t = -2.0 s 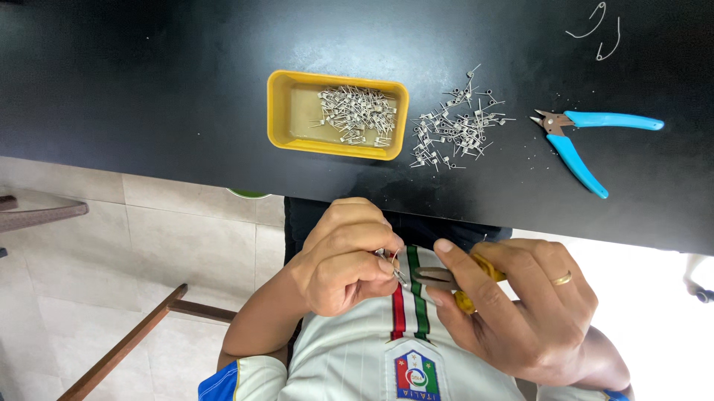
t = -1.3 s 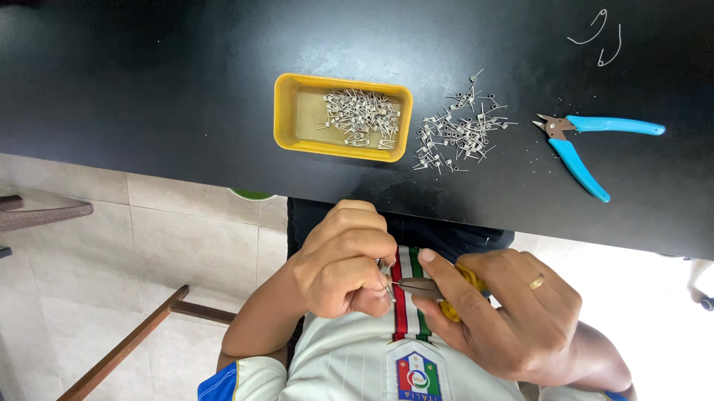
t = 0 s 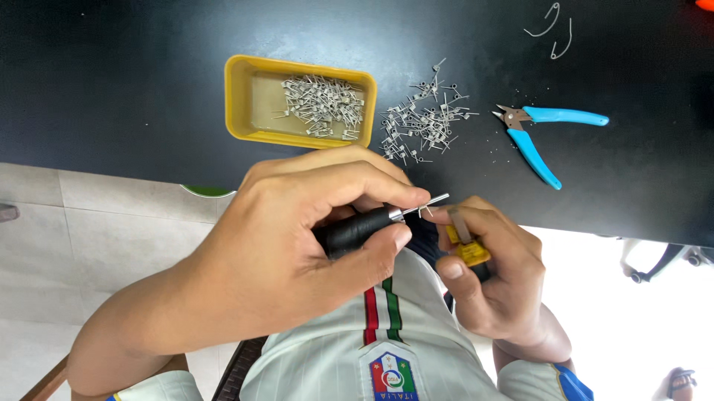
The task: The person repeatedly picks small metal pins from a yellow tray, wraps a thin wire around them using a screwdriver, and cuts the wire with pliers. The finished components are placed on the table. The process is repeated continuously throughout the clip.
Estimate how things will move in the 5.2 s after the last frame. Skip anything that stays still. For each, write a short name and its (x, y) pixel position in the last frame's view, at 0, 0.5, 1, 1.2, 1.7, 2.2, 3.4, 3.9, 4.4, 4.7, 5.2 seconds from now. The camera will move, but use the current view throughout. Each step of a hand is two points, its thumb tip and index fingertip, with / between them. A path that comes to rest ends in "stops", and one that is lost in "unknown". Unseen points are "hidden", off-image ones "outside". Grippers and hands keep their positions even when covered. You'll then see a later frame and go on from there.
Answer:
black-handled screwdriver: (368, 224) (381, 237) (379, 236) (376, 231) (367, 223) (356, 220) (335, 209) (364, 214) (385, 202) (392, 214) (383, 216)
yellow-handled pliers: (469, 247) (452, 256) (449, 255) (443, 253) (453, 247) (442, 245) (470, 160) (467, 162) (507, 169) (498, 217) (479, 229)
small wire coil spring: (424, 208) (434, 225) (435, 217) (431, 209) (427, 208) (416, 206) hidden hidden hidden hidden hidden
small wire coil spring: hidden hidden hidden hidden hidden hidden hidden hidden (465, 137) (442, 202) (414, 207)
left hand: (406, 226)/(424, 202) (413, 239)/(432, 217) (413, 240)/(431, 215) (411, 234)/(427, 209) (401, 227)/(423, 208) (394, 223)/(409, 207) (365, 211)/(375, 199) (390, 216)/(402, 203) (406, 206)/(411, 193) (415, 218)/(420, 207) (402, 220)/(414, 200)
right hand: (450, 264)/(433, 216) (457, 283)/(420, 250) (434, 278)/(426, 251) (425, 262)/(426, 219) (431, 262)/(432, 219) (423, 260)/(418, 218) (465, 141)/(459, 138) (471, 146)/(457, 137) (477, 138)/(480, 138) (451, 201)/(456, 195) (444, 232)/(464, 213)

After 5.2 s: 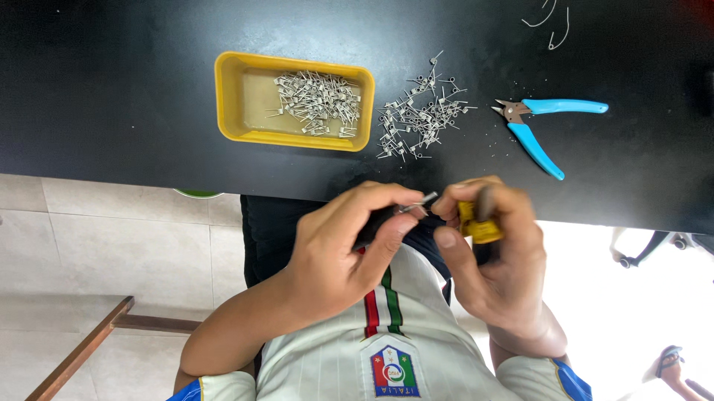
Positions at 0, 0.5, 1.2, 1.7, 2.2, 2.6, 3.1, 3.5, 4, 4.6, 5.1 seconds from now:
black-handled screwdriver: (386, 216) (377, 225) (381, 232) (404, 215) (394, 241) (353, 207) (361, 228) (365, 230) (392, 250) (382, 252) (364, 262)
yellow-handled pliers: (482, 225) (446, 249) (441, 251) (441, 256) (450, 253) (447, 238) (448, 249) (450, 257) (446, 263) (453, 267) (439, 283)
small wire coil spring: (417, 206) (407, 213) (410, 217) (404, 218) (414, 231) (381, 202) (390, 217) (394, 227) (393, 248) (389, 256) (375, 268)
left hand: (405, 219)/(417, 199) (400, 229)/(404, 206) (400, 234)/(409, 212) (392, 230)/(398, 205) (397, 241)/(422, 245) (370, 208)/(372, 190) (387, 229)/(390, 212) (380, 234)/(388, 218) (388, 249)/(384, 238) (379, 267)/(373, 252) (377, 285)/(364, 270)
right hand: (447, 230)/(466, 209) (430, 262)/(414, 236) (418, 269)/(414, 231) (421, 275)/(416, 227) (428, 263)/(429, 238) (423, 247)/(415, 198) (419, 259)/(418, 210) (419, 267)/(422, 219) (417, 277)/(420, 226) (426, 266)/(435, 223) (423, 287)/(420, 247)

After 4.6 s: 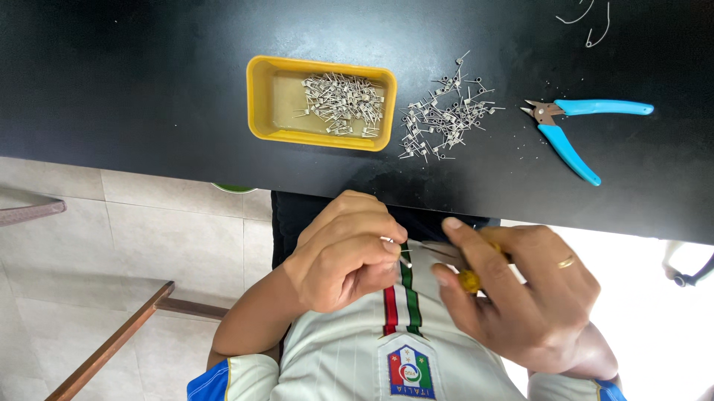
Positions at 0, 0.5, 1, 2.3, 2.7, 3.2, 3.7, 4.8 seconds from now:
black-handled screwdriver: (394, 250) (377, 259) (375, 268) (390, 242) (397, 240) (393, 242) (380, 232) (357, 206)
yellow-handled pliers: (469, 270) (452, 284) (445, 292) (496, 249) (481, 258) (473, 259) (472, 254) (493, 225)
small wire coil spring: (400, 254) (387, 265) (384, 283) (447, 226) (456, 223) (452, 224) (440, 214) (405, 187)
left hand: (391, 264)/(385, 249) (389, 282)/(377, 267) (378, 295)/(372, 277) (420, 249)/(454, 220) (425, 245)/(454, 221) (421, 247)/(445, 222) (411, 234)/(430, 213) (388, 207)/(398, 189)
right hand: (440, 266)/(452, 224) (435, 287)/(435, 247) (416, 299)/(427, 256) (469, 256)/(462, 226) (465, 276)/(452, 233) (457, 284)/(443, 240) (445, 270)/(453, 214) (470, 233)/(469, 181)

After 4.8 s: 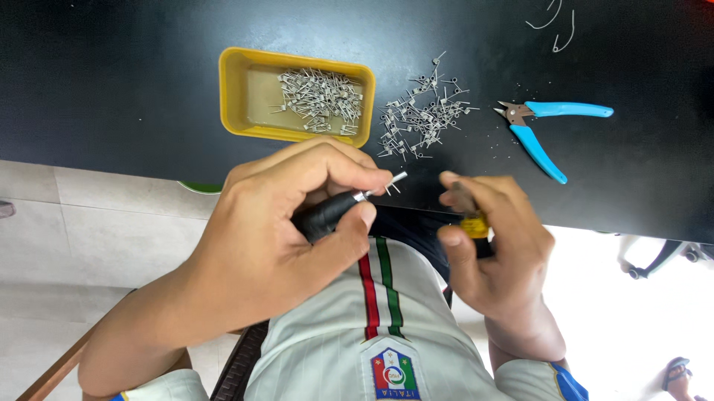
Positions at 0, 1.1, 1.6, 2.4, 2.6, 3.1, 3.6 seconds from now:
black-handled screwdriver: (340, 205) (355, 207) (407, 209) (364, 220) (366, 225) (372, 220) (394, 233)
yellow-handled pliers: (473, 223) (441, 177) (491, 213) (441, 235) (438, 239) (442, 245) (491, 229)
small wire coil spring: hidden hidden (433, 199) (396, 204) (400, 209) (404, 211) (430, 221)
left hand: (372, 205)/(382, 188) (379, 208)/(390, 189) (406, 215)/(412, 205) (388, 227)/(391, 198) (391, 232)/(392, 203) (390, 219)/(401, 207) (412, 241)/(423, 221)
right hand: (451, 231)/(449, 180) (439, 156)/(426, 153) (427, 207)/(443, 204) (418, 248)/(408, 209) (414, 255)/(408, 217) (419, 263)/(420, 220) (440, 231)/(461, 219)

